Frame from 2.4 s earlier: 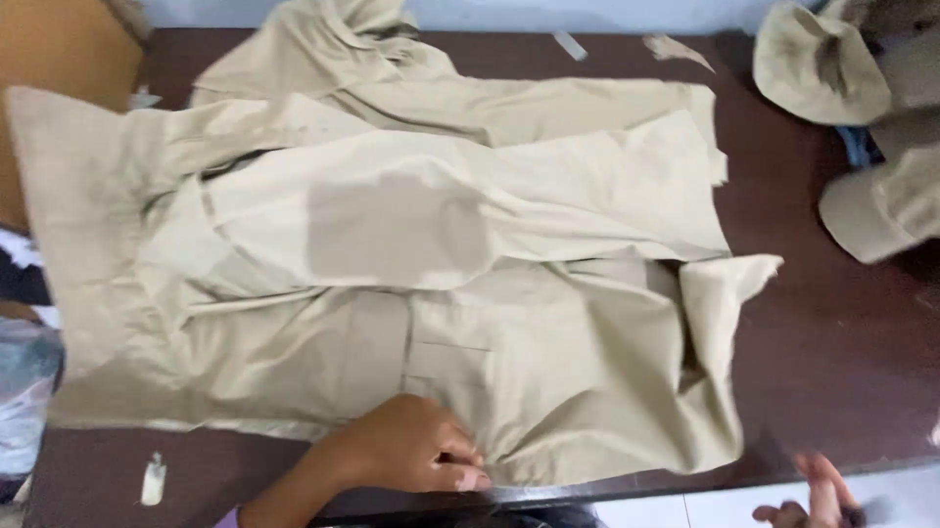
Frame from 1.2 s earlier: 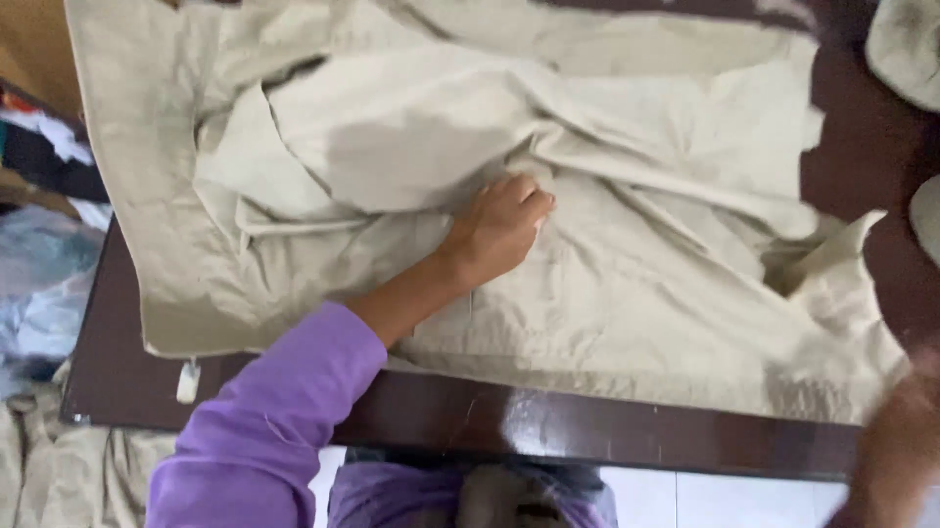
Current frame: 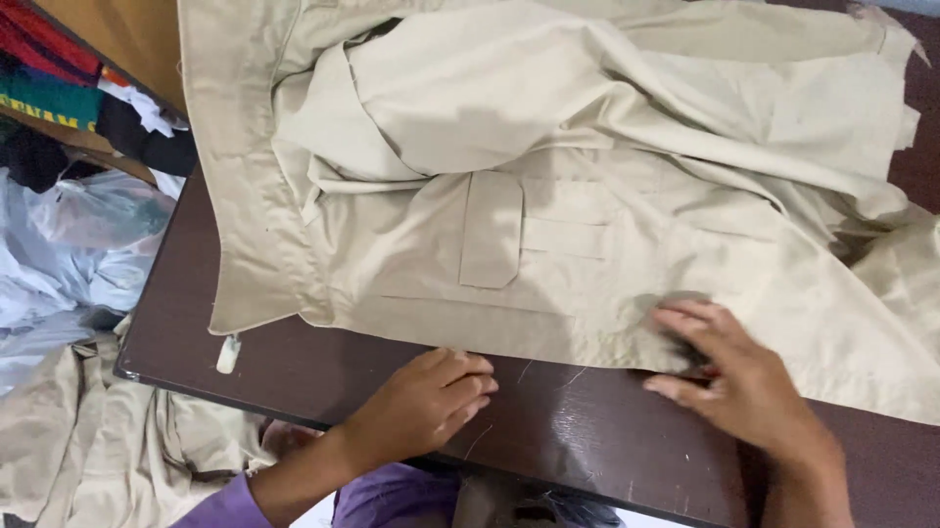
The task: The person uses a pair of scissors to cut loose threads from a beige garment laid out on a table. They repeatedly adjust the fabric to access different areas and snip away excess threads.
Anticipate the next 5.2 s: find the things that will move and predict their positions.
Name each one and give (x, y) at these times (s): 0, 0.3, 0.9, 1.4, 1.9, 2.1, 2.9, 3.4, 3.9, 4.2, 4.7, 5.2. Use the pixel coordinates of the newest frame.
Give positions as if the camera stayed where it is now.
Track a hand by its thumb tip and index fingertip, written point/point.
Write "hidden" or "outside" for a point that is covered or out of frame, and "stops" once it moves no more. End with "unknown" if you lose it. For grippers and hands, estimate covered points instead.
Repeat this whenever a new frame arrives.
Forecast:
beige collared shirt: (566, 161) (569, 153) (573, 158) (544, 154) (518, 158) (515, 161) (517, 158) (527, 157) (528, 156) (527, 156) (523, 154) (545, 180)
black and red thread snips: (702, 367) (685, 335) (672, 320) (711, 335) (627, 381) (619, 422) (624, 325) (623, 315) (615, 306) (608, 309) (647, 334) outside
left hand: (486, 403)/(494, 389) (534, 392)/(546, 338) (501, 502)/(511, 473) (610, 296)/(616, 293) (597, 256)/(600, 270) (599, 256)/(599, 275) (586, 246)/(599, 243) (593, 234)/(597, 224) (591, 240)/(601, 227) (593, 235)/(604, 229) (589, 247)/(610, 229) (500, 337)/(517, 259)
right hand: (651, 394)/(650, 314) (680, 344)/(659, 312) (679, 338)/(658, 302) (666, 322)/(697, 298) (604, 370)/(591, 371) (579, 433)/(581, 432) (594, 327)/(604, 293) (609, 326)/(624, 311) (596, 311)/(608, 309) (591, 309)/(600, 315) (613, 332)/(673, 292) (870, 487)/(893, 512)

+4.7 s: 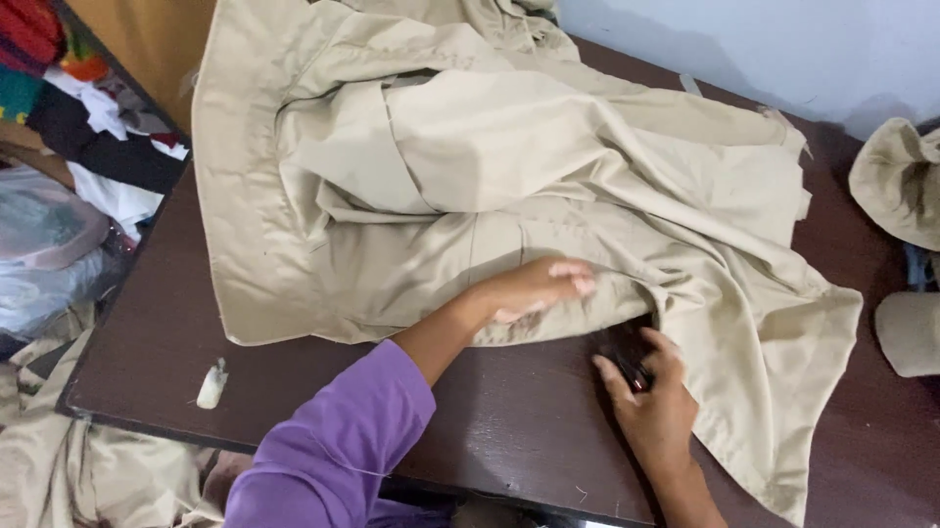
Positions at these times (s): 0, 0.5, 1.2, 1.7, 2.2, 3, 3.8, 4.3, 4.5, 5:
beige collared shirt: (521, 202) (545, 228) (552, 235) (558, 232) (549, 240) (549, 240) (549, 240) (549, 240) (549, 240) (563, 231)
black and red thread snips: (629, 368) outside (725, 327) (695, 341) (714, 351) (744, 367) (747, 374) (707, 394) (631, 338) (651, 329)
left hand: (588, 290)/(598, 274) (505, 371)/(521, 298) (538, 305)/(545, 249) (538, 377)/(534, 303) (535, 379)/(530, 305) (527, 391)/(518, 311) (520, 392)/(513, 315) (523, 393)/(514, 313) (529, 393)/(517, 312) (463, 365)/(450, 284)
right hand: (599, 367)/(649, 332) (782, 499)/(800, 518) (722, 343)/(734, 311) (688, 355)/(696, 335) (929, 503)/(933, 518) (723, 397)/(723, 382) (721, 379)/(728, 402) (679, 397)/(668, 385) (627, 340)/(631, 327) (653, 323)/(654, 304)

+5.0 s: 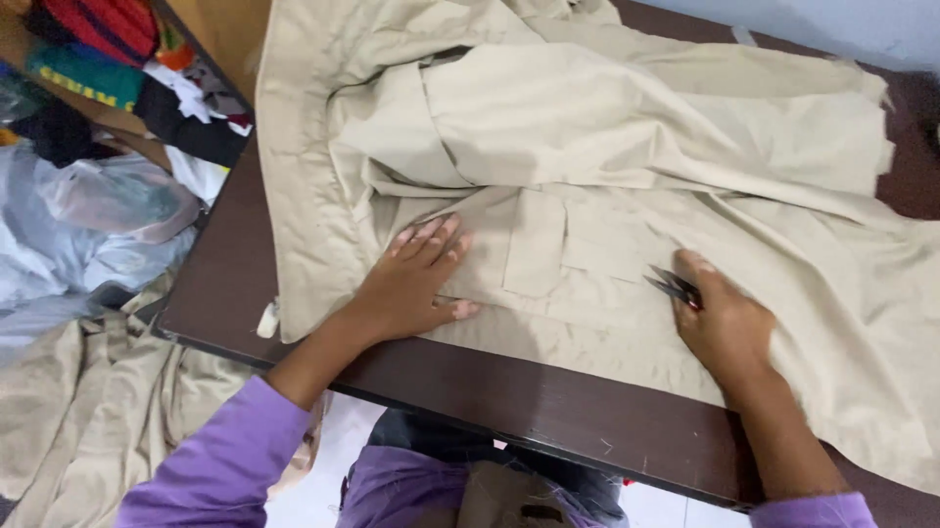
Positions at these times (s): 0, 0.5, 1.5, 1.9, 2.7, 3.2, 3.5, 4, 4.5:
beige collared shirt: (585, 188) (584, 176) (575, 171) (564, 173) stops
black and red thread snips: (677, 287) (631, 226) (575, 183) (554, 208) (550, 212) (547, 210) (546, 205) (562, 202) (548, 209)
left hand: (481, 312)/(472, 239) (519, 190)/(536, 178) (521, 194)/(519, 191) (517, 187)/(515, 184) stops
right hand: (679, 282)/(681, 261) (631, 243)/(639, 209) (571, 194)/(578, 198) (550, 217)/(555, 197) (548, 216)/(547, 204) (545, 211)/(541, 201) (541, 209)/(541, 196) (556, 205)/(555, 190) (545, 214)/(545, 197)

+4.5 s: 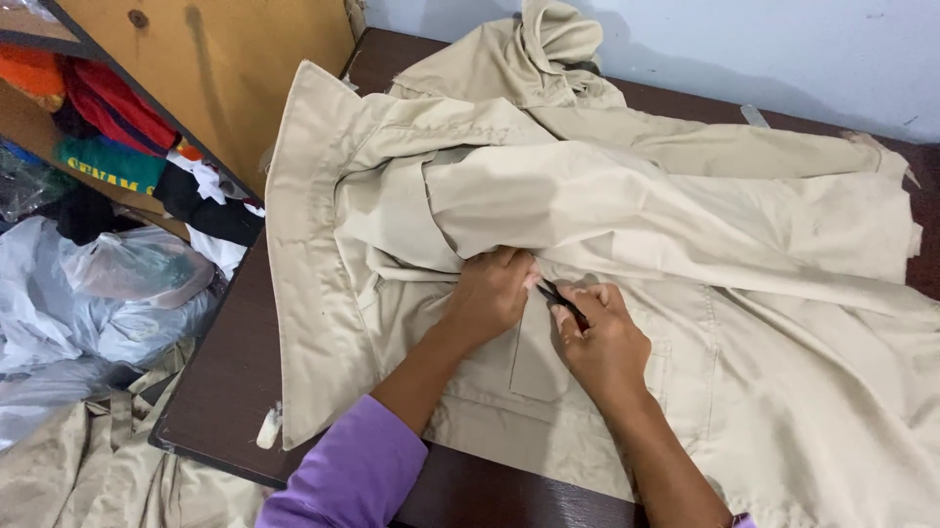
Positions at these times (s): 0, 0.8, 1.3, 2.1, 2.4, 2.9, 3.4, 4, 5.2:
beige collared shirt: (579, 263) (583, 260) (589, 272) (590, 277) (593, 273) (593, 277) (591, 282) (589, 281) (590, 290)
black and red thread snips: (562, 304) (588, 285) (622, 312) (629, 320) (627, 320) (549, 385) (481, 413) (463, 408) (675, 347)
left hand: (529, 275)/(529, 273) outside (439, 403)/(431, 355) outside (427, 408)/(440, 400) (437, 399)/(423, 404) (436, 407)/(428, 415) (433, 404)/(430, 404) outside/(576, 472)
right hand: (559, 309)/(558, 291) (581, 291)/(585, 270) (602, 309)/(618, 287) (612, 319)/(621, 293) (609, 321)/(619, 299) (528, 388)/(530, 353) (488, 423)/(474, 391) (479, 415)/(464, 401) (654, 355)/(640, 339)

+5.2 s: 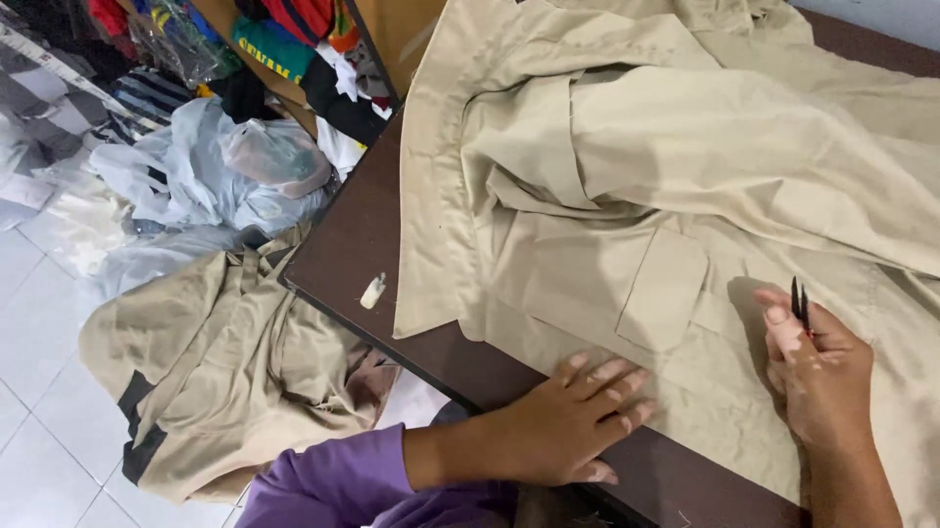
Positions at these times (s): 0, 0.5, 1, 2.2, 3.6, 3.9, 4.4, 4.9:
beige collared shirt: (712, 227) (712, 227) (706, 228) (644, 220) (747, 248) (742, 240) (732, 234) (730, 232)
black and red thread snips: (801, 308) (795, 314) (774, 313) (488, 287) (740, 289) (720, 283) (723, 295) (723, 300)
left hand: (616, 480)/(649, 405) (687, 407)/(712, 382) (484, 302)/(488, 278) (461, 270)/(453, 278) (667, 270)/(644, 279) (605, 248)/(589, 257) (609, 248)/(604, 256) (610, 250)/(617, 248)
right hand: (771, 311)/(757, 294) (767, 308)/(757, 300) (746, 310)/(739, 301) (499, 285)/(487, 280) (735, 296)/(750, 277) (726, 303)/(740, 272) (723, 309)/(737, 285) (719, 312)/(736, 283)

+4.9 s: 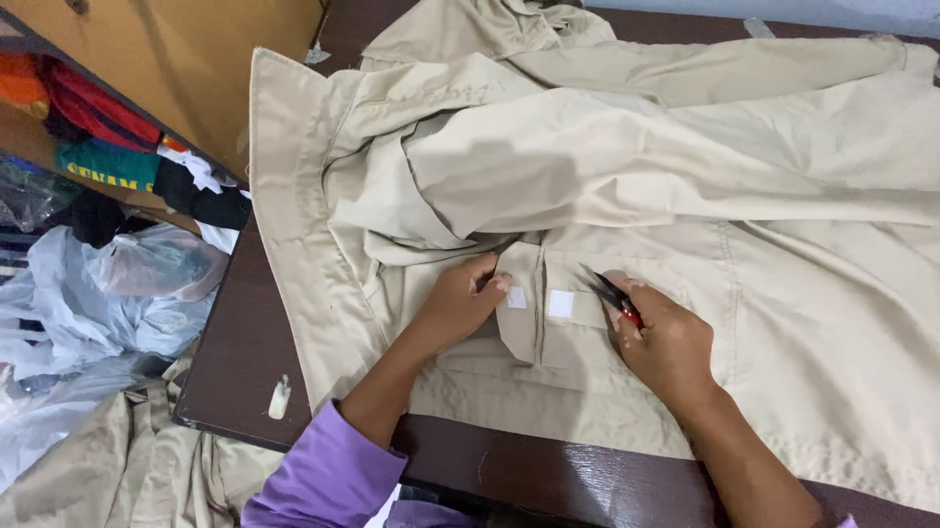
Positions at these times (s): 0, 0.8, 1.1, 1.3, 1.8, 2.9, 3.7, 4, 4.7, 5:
beige collared shirt: (599, 232) (597, 232) (595, 229) (592, 228) (591, 226) (584, 235) stops
black and red thread snips: (614, 296) (586, 329) (601, 322) (599, 324) (609, 314) (611, 294) (614, 299) (624, 289) (607, 300) (620, 378)
left hand: (501, 281)/(510, 274) (525, 314)/(537, 299) (525, 330)/(530, 332) (525, 318)/(536, 314) (519, 318)/(549, 302) (562, 314)/(562, 292) (538, 306)/(548, 285) (574, 331)/(556, 282) (558, 335)/(558, 300) (557, 326)/(556, 290)
right hand: (614, 308)/(618, 278) (561, 328)/(561, 309) (576, 318)/(571, 308) (572, 320)/(570, 310) (576, 314)/(580, 300) (581, 313)/(583, 309) (582, 318)/(584, 324) (593, 307)/(603, 302) (583, 296)/(581, 291) (597, 378)/(590, 383)

